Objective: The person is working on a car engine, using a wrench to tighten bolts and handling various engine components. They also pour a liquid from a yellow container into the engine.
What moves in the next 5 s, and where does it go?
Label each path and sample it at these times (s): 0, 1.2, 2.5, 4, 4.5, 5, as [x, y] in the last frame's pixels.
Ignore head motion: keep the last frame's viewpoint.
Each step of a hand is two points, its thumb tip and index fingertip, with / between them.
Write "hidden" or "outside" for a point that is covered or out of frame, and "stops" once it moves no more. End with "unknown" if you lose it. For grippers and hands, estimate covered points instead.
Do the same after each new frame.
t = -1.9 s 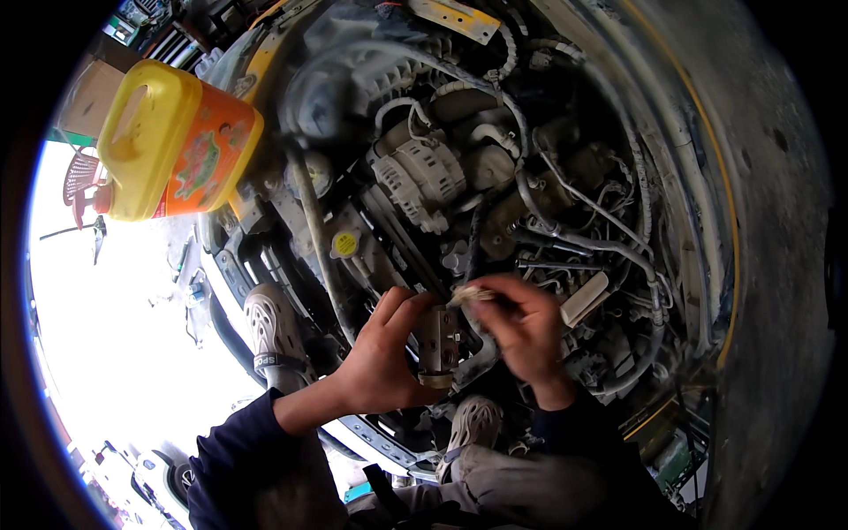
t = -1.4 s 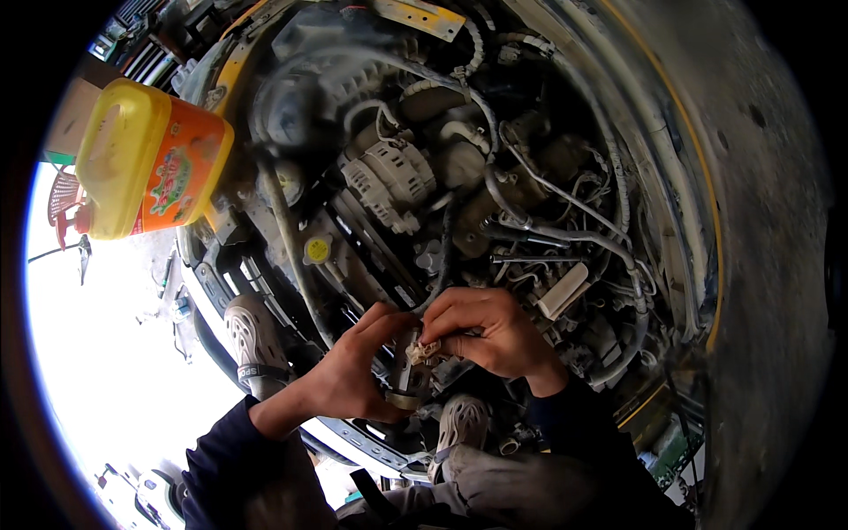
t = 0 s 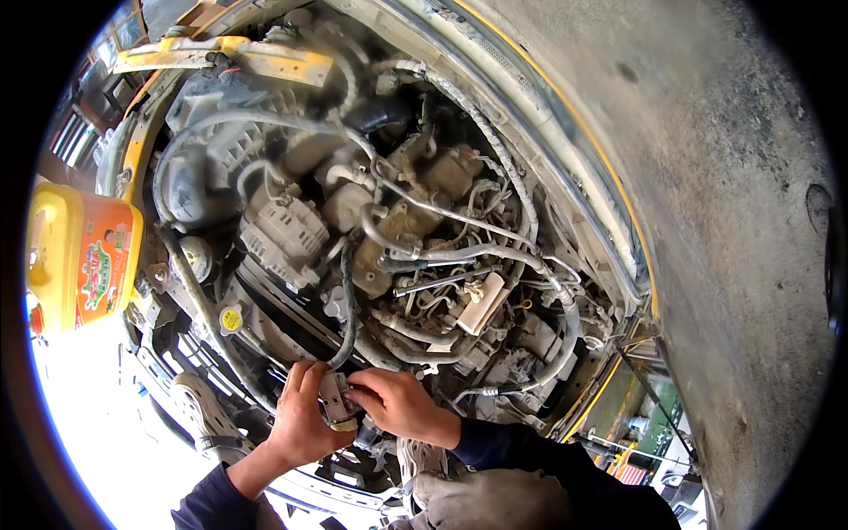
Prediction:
silver expansion valve block: [337, 399] [358, 400] [341, 386] [330, 359] [323, 372] [366, 366]
left hand: [348, 427]/[325, 367] [367, 430]/[345, 369] [352, 427]/[338, 347] [348, 403]/[316, 328] [340, 412]/[313, 338] [373, 404]/[354, 331]
right hand: [348, 392]/[354, 384] [370, 390]/[369, 379] [412, 358]/[406, 374] [423, 320]/[432, 301] [429, 315]/[432, 306] [418, 380]/[418, 357]

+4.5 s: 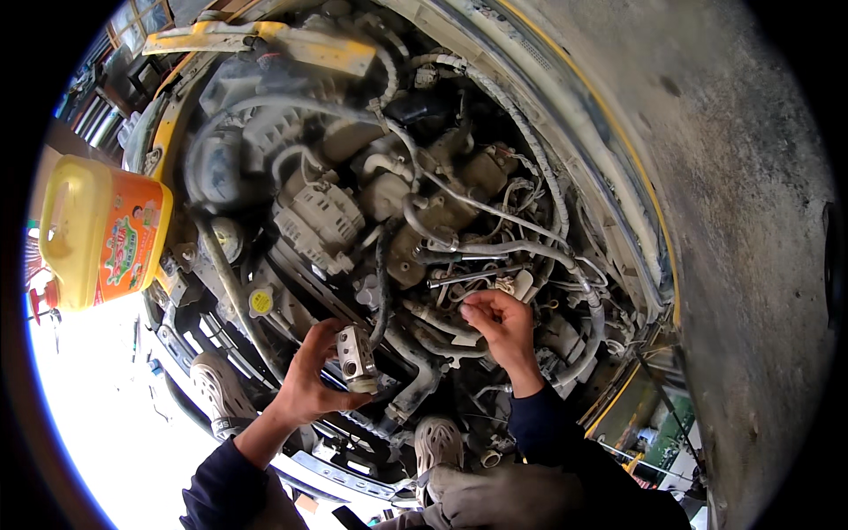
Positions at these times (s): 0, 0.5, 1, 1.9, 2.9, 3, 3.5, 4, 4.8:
silver expansion valve block: [355, 358] [399, 354] [352, 318] [347, 228] [387, 225] [391, 222] [430, 163] [428, 175] [389, 127]
grey AC hose and metal pipe assembly: [501, 246] [501, 246] [501, 246] [471, 248] [493, 203] [496, 200] [514, 175] [516, 209] [525, 248]
left hand: [369, 398]/[347, 323] [403, 392]/[389, 319] [358, 363]/[346, 280] [352, 271]/[342, 191] [396, 255]/[379, 199] [398, 253]/[384, 196] [424, 179]/[432, 138] [441, 210]/[413, 147] [392, 137]/[387, 110]
right hand: [464, 307]/[467, 299] [447, 371]/[449, 349] [485, 264]/[491, 232] [444, 255]/[452, 175] [486, 223]/[492, 214] [491, 217]/[496, 208] [505, 192]/[513, 183] [511, 233]/[514, 224] [444, 253]/[452, 246]

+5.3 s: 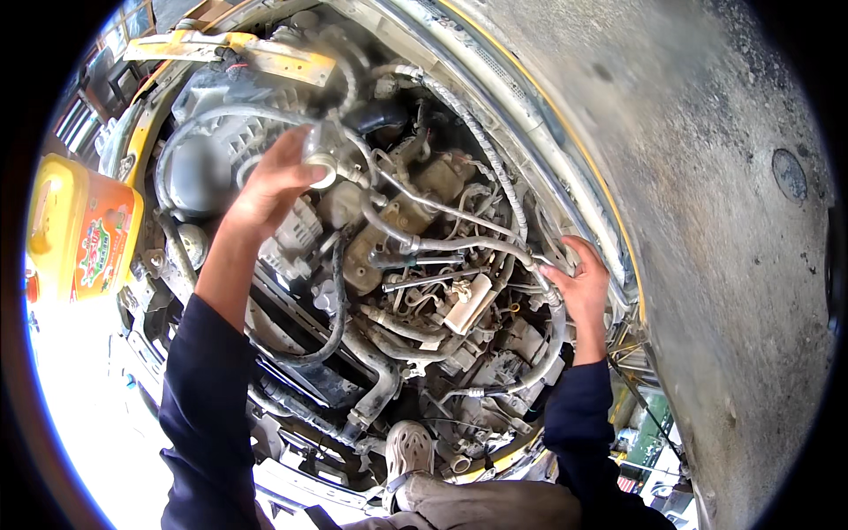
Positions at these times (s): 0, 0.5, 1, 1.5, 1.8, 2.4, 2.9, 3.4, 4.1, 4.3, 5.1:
silver expansion valve block: [321, 156] [311, 169] [318, 215] [411, 234] [442, 212] [392, 228] [302, 206] [326, 198] [362, 188] [392, 203] [391, 184]
grey AC hose and metal pipe assembly: [464, 242] [463, 232] [465, 236] [480, 240] [498, 232] [466, 239] [458, 261] [457, 254] [466, 252] [467, 258] [465, 265]
left hand: [318, 171]/[320, 129] [306, 206]/[306, 132] [307, 238]/[324, 185] [415, 269]/[409, 204] [447, 250]/[440, 182] [388, 261]/[389, 201] [306, 238]/[291, 186] [341, 225]/[312, 182] [373, 215]/[362, 175] [396, 229]/[390, 186] [382, 184]/[387, 170]
right hand: [542, 268]/[565, 238] [522, 262]/[527, 238] [525, 266]/[528, 243] [526, 269]/[529, 243] [535, 269]/[541, 252] [529, 274]/[524, 251] [528, 290]/[522, 264] [529, 289]/[522, 261] [531, 286]/[524, 258] [535, 292]/[528, 263] [534, 296]/[529, 265]

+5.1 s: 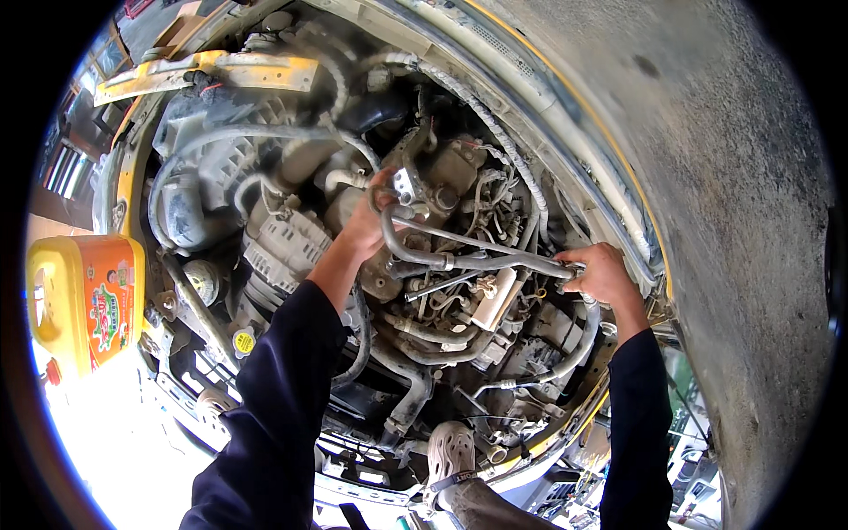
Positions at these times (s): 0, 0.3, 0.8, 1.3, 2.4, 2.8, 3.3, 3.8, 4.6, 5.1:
silver expansion valve block: [405, 187] [368, 187] [300, 178] [249, 200] [259, 213] [246, 196] [238, 199] [232, 200] [268, 359] [324, 376]
grey AC hose and metal pipe assembly: [493, 262] [488, 242] [492, 232] [495, 230] [473, 231] [459, 241] [468, 247] [431, 241] [436, 239] [443, 237]
left hand: [396, 190]/[399, 170] [385, 210]/[357, 170] [326, 202]/[299, 158] [274, 223]/[245, 179] [259, 219]/[243, 172] [267, 215]/[241, 168] [261, 218]/[236, 173] [261, 225]/[234, 170] [283, 380]/[256, 321] [335, 397]/[315, 343]
right hand: [567, 292]/[560, 259] [565, 278]/[556, 246] [445, 282]/[457, 256] [431, 230]/[432, 233] [460, 216]/[427, 206] [437, 210]/[407, 204] [371, 178]/[340, 216] [394, 203]/[389, 186] [393, 195]/[388, 193] [385, 192]/[383, 184]

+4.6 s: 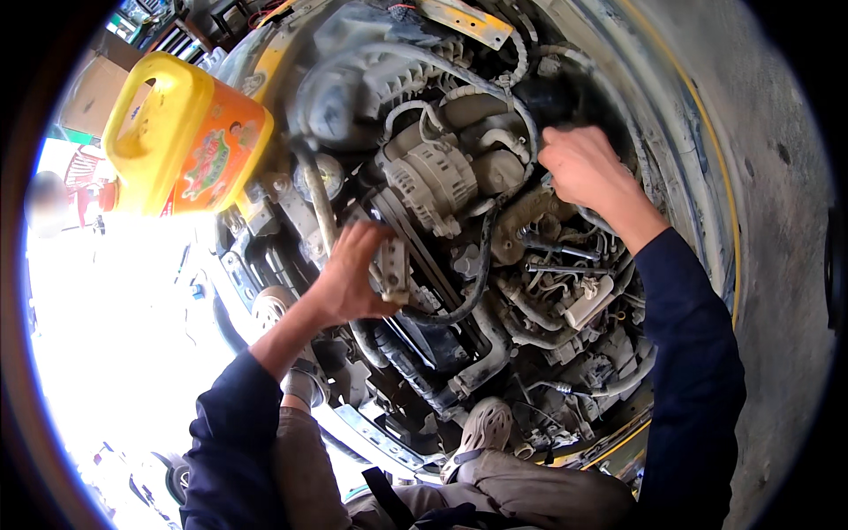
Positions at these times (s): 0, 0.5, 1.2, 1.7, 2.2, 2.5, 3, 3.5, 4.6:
silver expansion valve block: [395, 269] [437, 308] [523, 323] stops
left hand: [392, 298]/[392, 230] [430, 334]/[437, 275] [507, 344]/[535, 301] [503, 345]/[536, 304] [498, 315]/[512, 287] [491, 253]/[481, 245] [570, 181]/[569, 184] [584, 183]/[574, 199] [574, 165]/[572, 154]
right hand: [564, 170]/[560, 167] [558, 164]/[558, 157] [569, 152]/[574, 147] [567, 150]/[572, 144] [564, 149]/[570, 143] [563, 143]/[569, 138] [567, 150]/[571, 144] [573, 147]/[579, 138] [572, 142]/[579, 146]

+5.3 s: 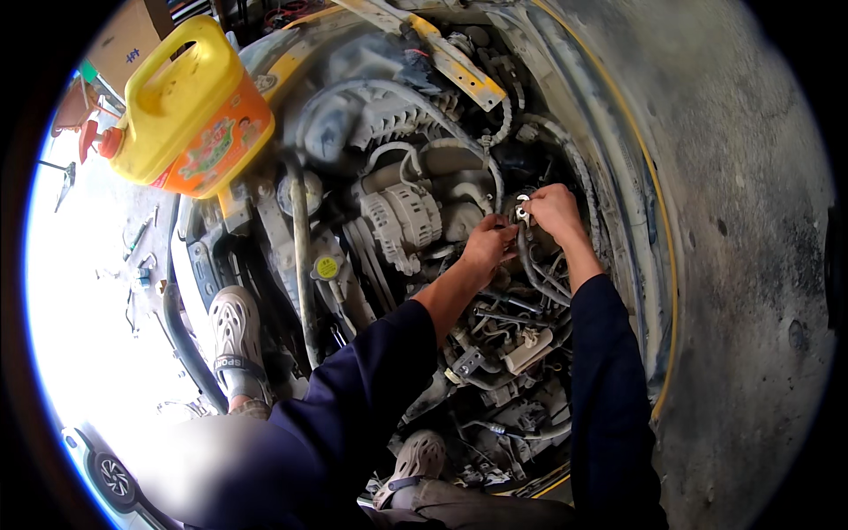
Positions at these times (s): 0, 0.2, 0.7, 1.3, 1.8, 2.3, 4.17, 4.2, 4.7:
grey AC hose and metal pipe assembly: [538, 285] [535, 285] [535, 287] [535, 290] [533, 290] [526, 303] [567, 252] [566, 251] [568, 265]
left hand: [515, 225]/[513, 224] [512, 225]/[510, 225] [511, 224]/[508, 226] [512, 225]/[509, 226] [511, 226]/[508, 226] [507, 247]/[499, 241] [533, 236]/[551, 231] [532, 237]/[551, 231] [525, 243]/[527, 206]
right hand: [527, 205]/[530, 203] [522, 208]/[523, 205] [526, 209]/[533, 210] [526, 216]/[528, 210] [521, 219]/[522, 213] [527, 216]/[525, 224] [559, 261]/[570, 256] [559, 264]/[569, 260] [565, 273]/[570, 273]

